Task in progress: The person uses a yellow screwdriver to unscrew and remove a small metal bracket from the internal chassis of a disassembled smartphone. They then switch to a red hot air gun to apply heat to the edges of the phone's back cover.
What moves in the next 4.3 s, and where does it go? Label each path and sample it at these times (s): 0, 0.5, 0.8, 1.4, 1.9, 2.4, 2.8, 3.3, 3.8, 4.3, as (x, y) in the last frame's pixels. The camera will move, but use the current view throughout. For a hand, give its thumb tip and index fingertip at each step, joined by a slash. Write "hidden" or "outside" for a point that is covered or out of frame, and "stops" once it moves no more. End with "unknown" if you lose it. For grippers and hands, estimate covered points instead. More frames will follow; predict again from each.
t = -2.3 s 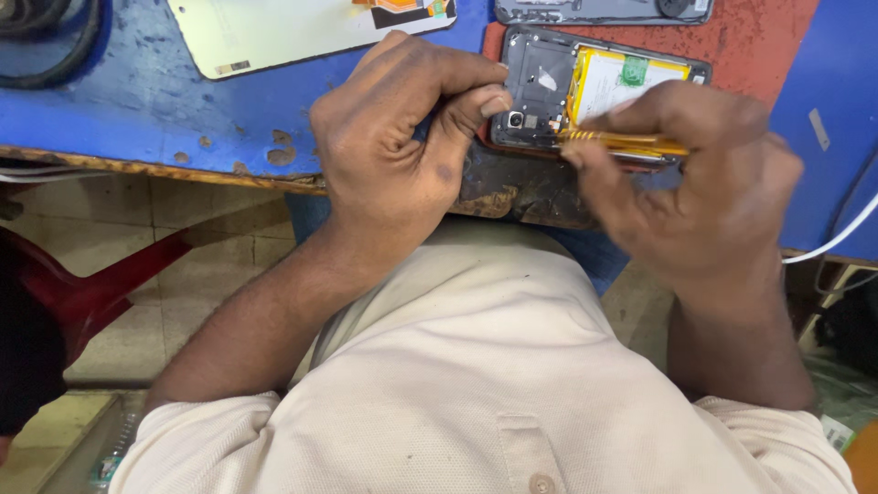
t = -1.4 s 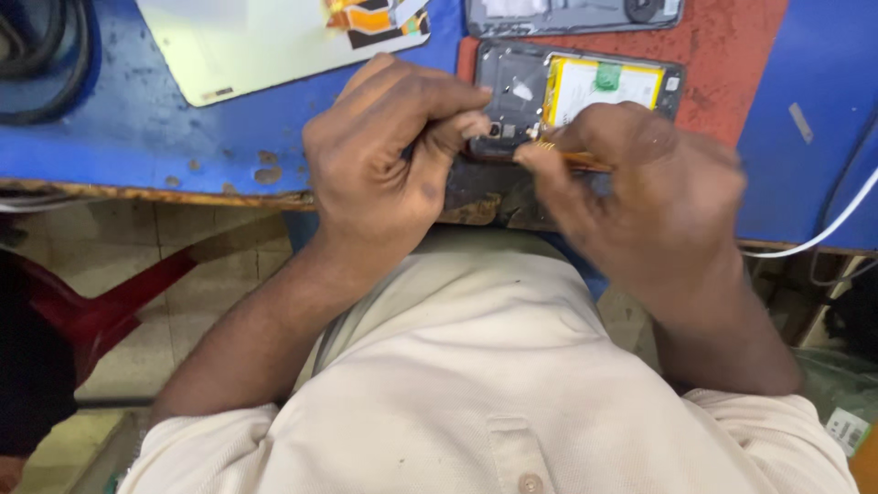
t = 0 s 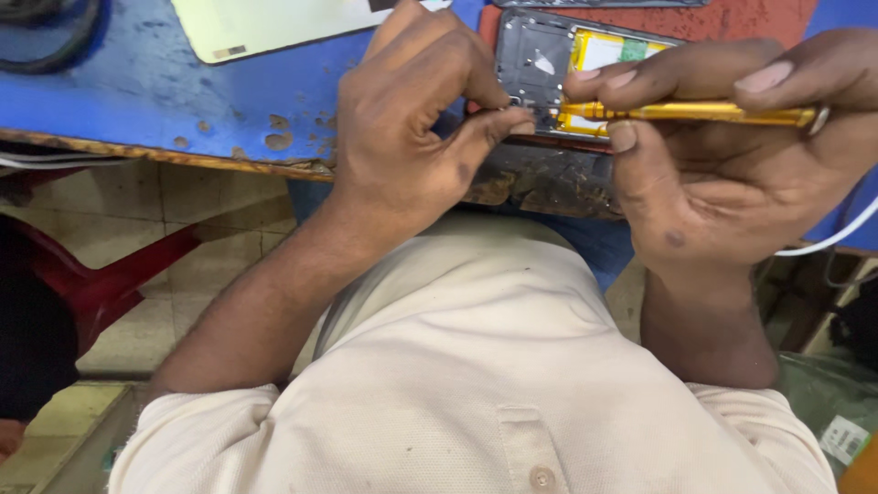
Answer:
yellow screwdriver: (679, 113) (651, 125) (631, 130) (643, 122) (637, 130) (639, 119) (619, 141) (591, 138) (564, 134) (554, 124)
left hand: (535, 114)/(485, 108) (523, 112)/(486, 109) (522, 111)/(484, 116) (526, 111)/(487, 110) (526, 113)/(486, 116) (537, 147)/(510, 98) (464, 85)/(483, 42) (466, 85)/(485, 51) (472, 85)/(495, 45) (467, 82)/(491, 53)
right hand: (632, 112)/(728, 81) (603, 122)/(704, 88) (582, 124)/(680, 96) (597, 122)/(676, 68) (592, 125)/(660, 86) (597, 122)/(681, 61) (585, 130)/(644, 121) (557, 158)/(596, 142) (546, 143)/(599, 137) (540, 142)/(589, 100)

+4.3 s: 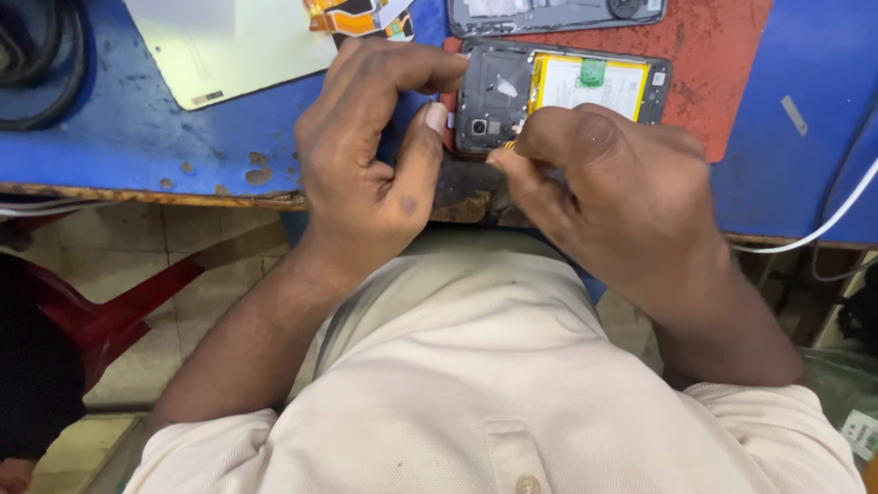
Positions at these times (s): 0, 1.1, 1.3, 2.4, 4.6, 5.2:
yellow screwdriver: (510, 145) (639, 60) (620, 72) (781, 67) (731, 59) hidden
grey phone back cover: (556, 14) (556, 14) (556, 14) (556, 14) hidden outside
left hand: (429, 111)/(445, 85) (489, 127)/(472, 88) (485, 123)/(467, 108) (496, 162)/(508, 84) outside outside
right hand: (503, 162)/(536, 123) (582, 67)/(645, 34) (567, 77)/(651, 41) (732, 90)/(764, 65) (697, 74)/(743, 46) outside

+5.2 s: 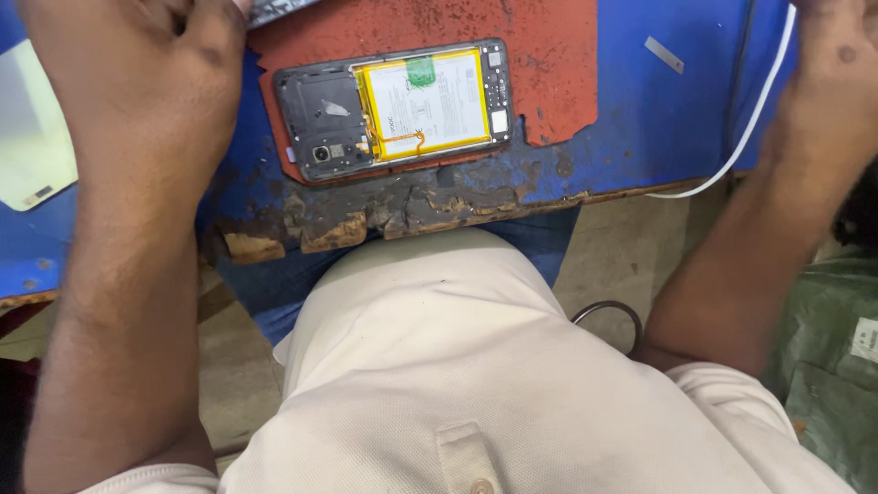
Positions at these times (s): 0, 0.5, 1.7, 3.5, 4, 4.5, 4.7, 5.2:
yellow screwdriver: hidden hidden (572, 72) (412, 171) (588, 23) (556, 32) stops
grey phone back cover: (281, 8) hidden hidden hidden hidden hidden (165, 64) (182, 56)
red tool with long metal tip: hidden hidden hidden (843, 46) (843, 46) outside (844, 4) (844, 93)
left hand: outside/(184, 14) (226, 39)/(203, 14) (236, 62)/(232, 38) unknown
right hand: outside (775, 7)/outside (578, 78)/(665, 25) (497, 115)/(522, 82) (619, 28)/(630, 8) (774, 33)/(801, 6) (768, 40)/(802, 14) (774, 47)/(845, 7)

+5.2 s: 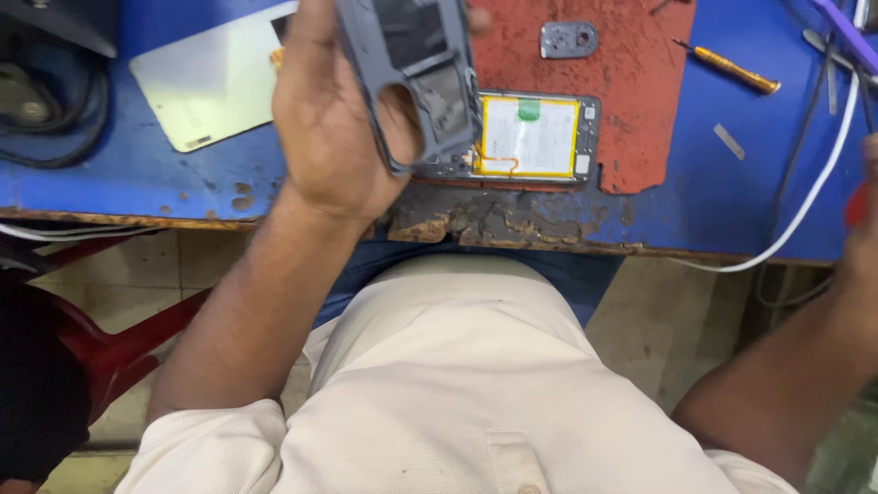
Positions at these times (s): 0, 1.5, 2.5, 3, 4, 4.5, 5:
grey phone back cover: (409, 62) (441, 140) (442, 141) (437, 142) (407, 183) stops
red tool with long metal tip: (860, 206) (665, 126) (657, 124) (647, 136) (650, 151) stops
left hand: outside/(416, 10) (387, 90)/(503, 107) (394, 88)/(505, 91) (391, 96)/(495, 84) (421, 138)/(479, 185) stops
right hand: (805, 161)/(864, 142) (652, 139)/(693, 113) (616, 108)/(668, 72) (624, 127)/(664, 94) (659, 141)/(669, 122) (662, 148)/(673, 134) (659, 150)/(670, 135)

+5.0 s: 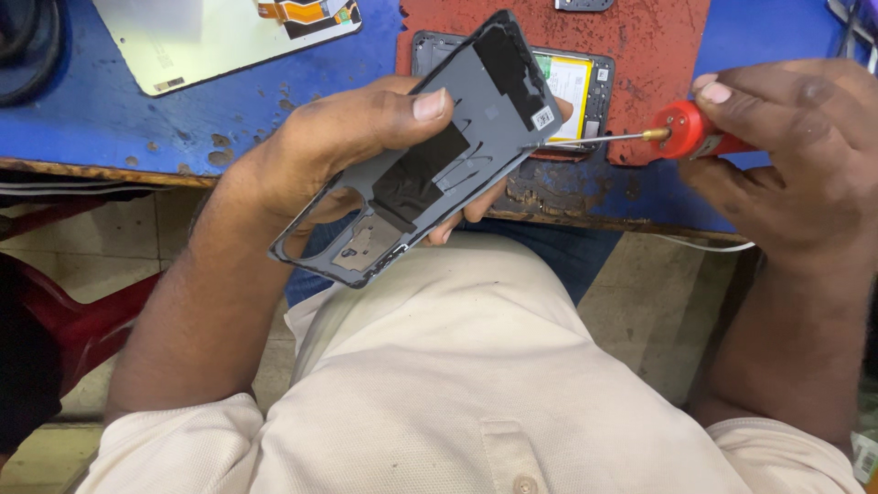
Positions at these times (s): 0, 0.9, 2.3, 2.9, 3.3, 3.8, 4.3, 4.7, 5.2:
grey phone back cover: (421, 154) (430, 139) (429, 97) (418, 94) (411, 90) (395, 64) (409, 63) (413, 67) (416, 62)
red tool with long metal tip: (690, 130) (646, 139) (607, 155) (605, 163) (607, 165) (615, 151) (617, 153) (610, 157) (599, 173)
left hand: (448, 96)/(504, 164) (433, 62)/(501, 137) (374, 13)/(480, 39) (382, 68)/(453, 23) (360, 58)/(455, 31) (430, 87)/(425, 26) (439, 88)/(420, 31) (441, 92)/(425, 36) (458, 91)/(444, 35)
right hand: (698, 128)/(721, 111) (642, 133)/(667, 108) (598, 149)/(616, 125) (598, 152)/(616, 128) (594, 164)/(621, 134) (609, 157)/(631, 122) (612, 156)/(634, 122) (606, 153)/(621, 119) (577, 181)/(603, 143)

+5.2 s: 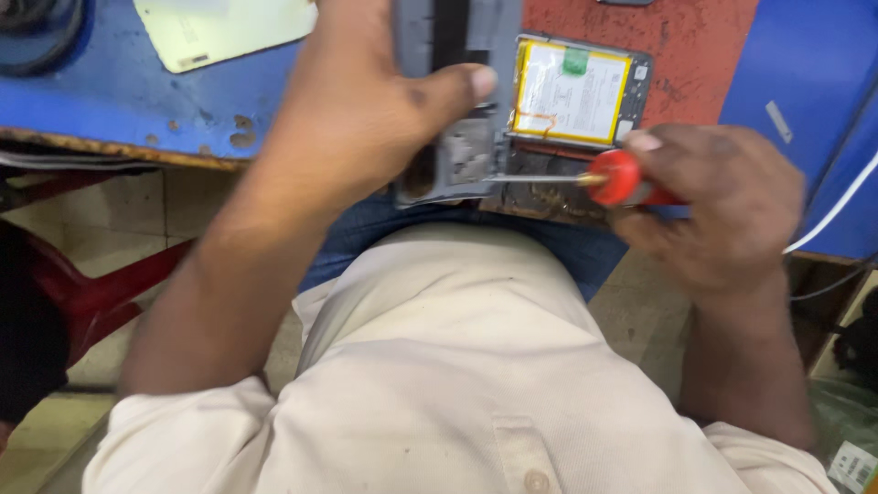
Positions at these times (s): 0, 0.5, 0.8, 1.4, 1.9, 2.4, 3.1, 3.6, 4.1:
grey phone back cover: (456, 55) (451, 59) (456, 61) (464, 70) (468, 73) (449, 57) (461, 55) (469, 65) (472, 71)
red tool with long metal tip: (627, 180) (651, 161) (651, 163) (647, 172) (635, 172) (645, 160) (672, 156) (644, 168) (635, 171)
left hand: (497, 87)/(486, 29) (485, 72)/(477, 38) (488, 75)/(480, 39) (493, 94)/(489, 30) (491, 95)/(480, 15) (482, 96)/(478, 46) (482, 100)/(482, 55) (489, 103)/(483, 44) (493, 111)/(494, 51)
right hand: (602, 186)/(636, 149) (639, 158)/(674, 126) (634, 163)/(672, 134) (626, 174)/(660, 134) (609, 167)/(652, 137) (622, 158)/(667, 132) (642, 156)/(687, 116) (621, 169)/(660, 135) (621, 172)/(647, 134)

